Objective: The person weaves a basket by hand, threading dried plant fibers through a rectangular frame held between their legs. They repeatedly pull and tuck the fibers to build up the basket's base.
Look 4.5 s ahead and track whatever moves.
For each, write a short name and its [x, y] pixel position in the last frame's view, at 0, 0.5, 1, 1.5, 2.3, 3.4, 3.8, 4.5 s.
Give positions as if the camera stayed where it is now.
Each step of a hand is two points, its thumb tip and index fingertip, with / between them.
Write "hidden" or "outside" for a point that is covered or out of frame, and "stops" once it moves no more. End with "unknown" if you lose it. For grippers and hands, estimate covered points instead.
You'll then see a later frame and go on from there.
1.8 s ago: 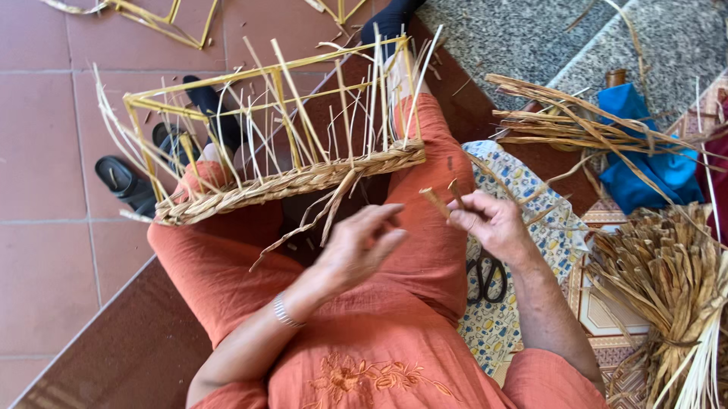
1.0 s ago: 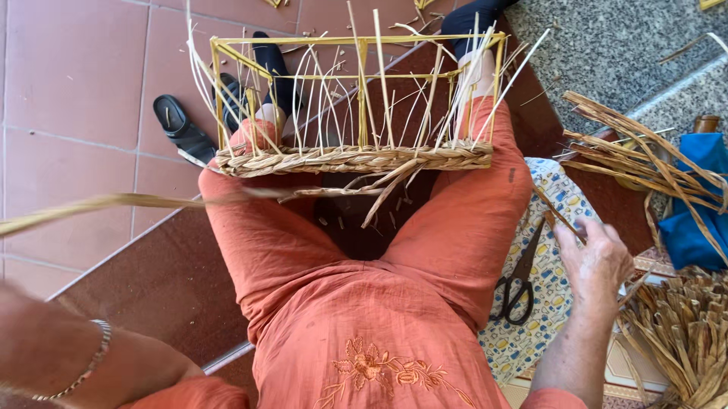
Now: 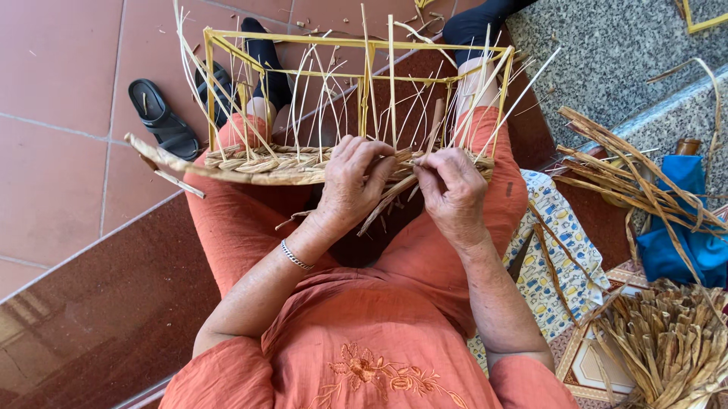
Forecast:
long dried fiber strand: [262, 178] [271, 168] [283, 168] [278, 168] [258, 210] [265, 214] [274, 106] [270, 92]
left hand: [393, 160]/[389, 152] [419, 173]/[415, 158] [369, 204]/[373, 196] [380, 182]/[389, 169] [406, 204]/[407, 186] [350, 211]/[349, 206] [359, 169]/[367, 158] [354, 175]/[373, 175]
right hand: [418, 167]/[424, 162] [422, 172]/[428, 169] [414, 155]/[402, 147] [408, 163]/[413, 155] [400, 160]/[401, 146] [388, 154]/[382, 146] [386, 164]/[387, 153] [386, 160]/[385, 144]

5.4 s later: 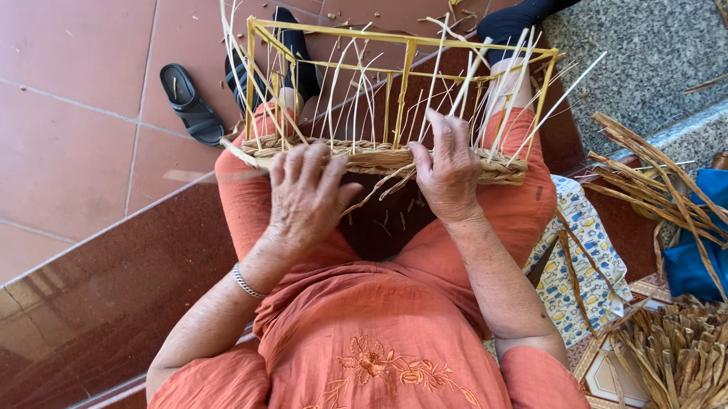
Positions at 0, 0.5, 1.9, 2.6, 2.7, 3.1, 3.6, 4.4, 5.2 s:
partly woven basket on yellow rectangular frame: [389, 119] [388, 121] [391, 119] [388, 127] [389, 124] [395, 126] [408, 112] [413, 100] [421, 104]
long dried fiber strand: [259, 162] [269, 204] [279, 193] stops
pair of dried fiber strands: [576, 259] [576, 259] [576, 259] [576, 259] [576, 259] [576, 259] [576, 259] [586, 246] [575, 264]
left hand: [357, 193]/[342, 162] [367, 170]/[358, 170] [392, 132]/[403, 124] [378, 146]/[391, 152] [369, 140]/[384, 147] [361, 140]/[379, 155] [360, 139]/[375, 152] [364, 136]/[372, 139] [370, 135]/[376, 138]
right hand: [415, 147]/[432, 124] [415, 192]/[402, 161] [408, 133]/[417, 128] [423, 154]/[416, 135] [470, 151]/[463, 146] [482, 164]/[541, 138] [492, 141]/[562, 113] [604, 221]/[605, 226] [585, 266]/[609, 249]

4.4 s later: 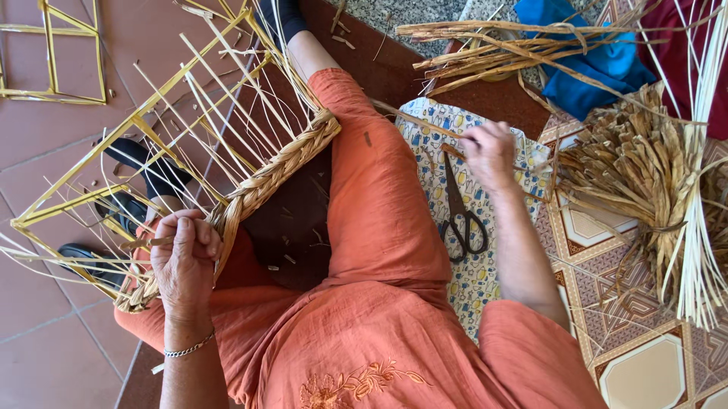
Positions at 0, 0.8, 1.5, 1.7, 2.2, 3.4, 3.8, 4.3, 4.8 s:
partly woven basket on yellow rectangular frame: [193, 165] [204, 162] [184, 183] [184, 183] [180, 189] [181, 183] [189, 180] [188, 181] [196, 182]
long dried fiber strand: [160, 315] [160, 315] [160, 315] [160, 315] [181, 295] hidden hidden hidden hidden
pair of dried fiber strands: [466, 145] [475, 163] [341, 235] [294, 246] outside [165, 297] [164, 292] [160, 283] [199, 228]
left hand: [183, 221]/[193, 217] [186, 217]/[195, 215] [285, 267]/[264, 246] [264, 268]/[257, 248] outside [223, 246]/[199, 240] [204, 263]/[199, 256] [180, 253]/[155, 250] [77, 295]/[50, 294]
right hand: [448, 123]/[452, 127] [471, 166]/[475, 138] [321, 246]/[327, 246] [283, 268]/[293, 269] [231, 233]/[205, 233] [216, 202]/[201, 200] [221, 205]/[205, 212] [220, 211]/[211, 210] [220, 210]/[215, 207]

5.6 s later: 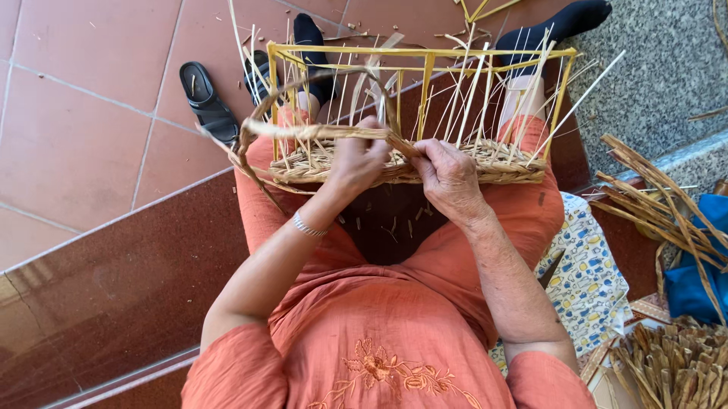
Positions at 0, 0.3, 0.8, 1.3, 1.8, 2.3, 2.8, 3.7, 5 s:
pair of dried fiber strands: [318, 132] [318, 134] [316, 134] [296, 133] [300, 207] [302, 175] [287, 138] [299, 143] [287, 182]
left hand: [398, 126]/[399, 135] [403, 214]/[407, 205] [576, 302]/[609, 261] [381, 170]/[382, 157] [347, 197]/[353, 192] [374, 217]/[369, 178] [353, 173]/[361, 157] [393, 213]/[389, 198] [328, 215]/[327, 182]
right hand: [413, 157]/[414, 151] [403, 155]/[406, 145] [397, 158]/[401, 157] [397, 156]/[403, 156] [392, 146]/[401, 151] [387, 149]/[379, 141] [389, 161]/[389, 151] [382, 157]/[381, 145] [369, 149]/[362, 144]

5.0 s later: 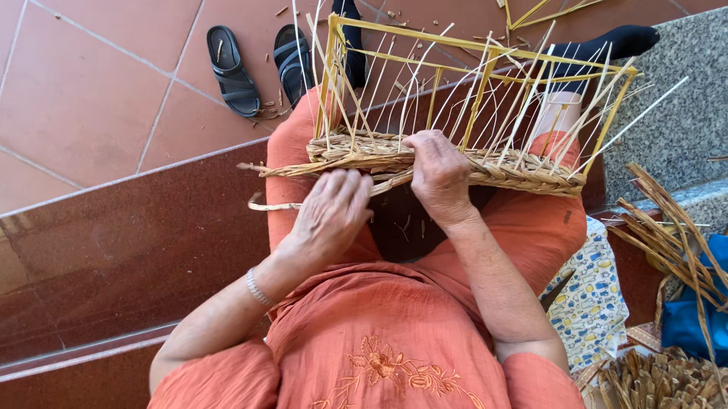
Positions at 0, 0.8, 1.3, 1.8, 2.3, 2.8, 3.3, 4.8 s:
pair of dried fiber strands: [324, 167] [334, 164] [340, 130] [366, 171] [341, 166] [321, 165] [315, 116] [347, 180]
left hand: [360, 206]/[366, 173] [406, 128]/[400, 100] [369, 166]/[393, 166] [351, 150]/[354, 146] [314, 162]/[316, 147] [338, 182]/[346, 165] [373, 134]/[366, 123] [339, 141]/[311, 130]
right hand: [411, 145]/[407, 139] [421, 159]/[415, 149] [406, 152]/[406, 140] [396, 148]/[401, 146] [400, 141]/[410, 127] [395, 172]/[387, 151] [395, 149]/[391, 141] [403, 146]/[412, 128]

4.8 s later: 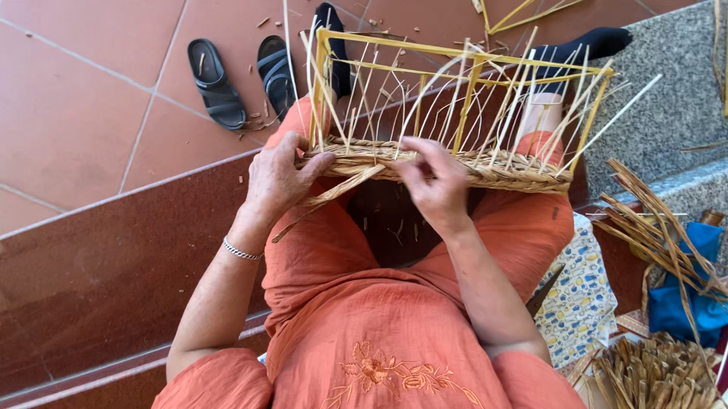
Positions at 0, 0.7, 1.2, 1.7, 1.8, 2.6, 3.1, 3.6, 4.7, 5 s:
partly woven basket on yellow rectangular frame: [449, 125] [450, 121] [446, 114] [449, 109] [452, 116] [464, 127] [459, 119] [464, 120] stops
pair of dried fiber strands: [339, 189] [339, 189] [339, 189] [339, 189] [339, 189] [345, 204] [372, 198] hidden hidden hidden
long dried fiber strand: hidden hidden outside [701, 251] [698, 266] [308, 249] [181, 206] [262, 156] [298, 122] [278, 128]
loose bunch of dried brown fibers: [653, 229] [653, 229] [701, 246] [695, 261] [700, 267] [631, 248] stops
left hand: [334, 154]/[305, 144] [333, 168]/[314, 174] [337, 157]/[320, 164] [338, 155]/[323, 159] [345, 156]/[327, 158] [132, 205]/[156, 194] [344, 177]/[345, 165] [400, 182]/[396, 172] [369, 168]/[358, 166] [380, 146]/[367, 140]
right hand: [398, 156]/[407, 139] [562, 132]/[608, 113] [686, 182]/[693, 171] [620, 198]/[626, 196] [624, 214]/[628, 205] [394, 192]/[400, 177] [403, 171]/[406, 165] [406, 170]/[409, 167] [389, 167]/[386, 160] [393, 168]/[387, 160]

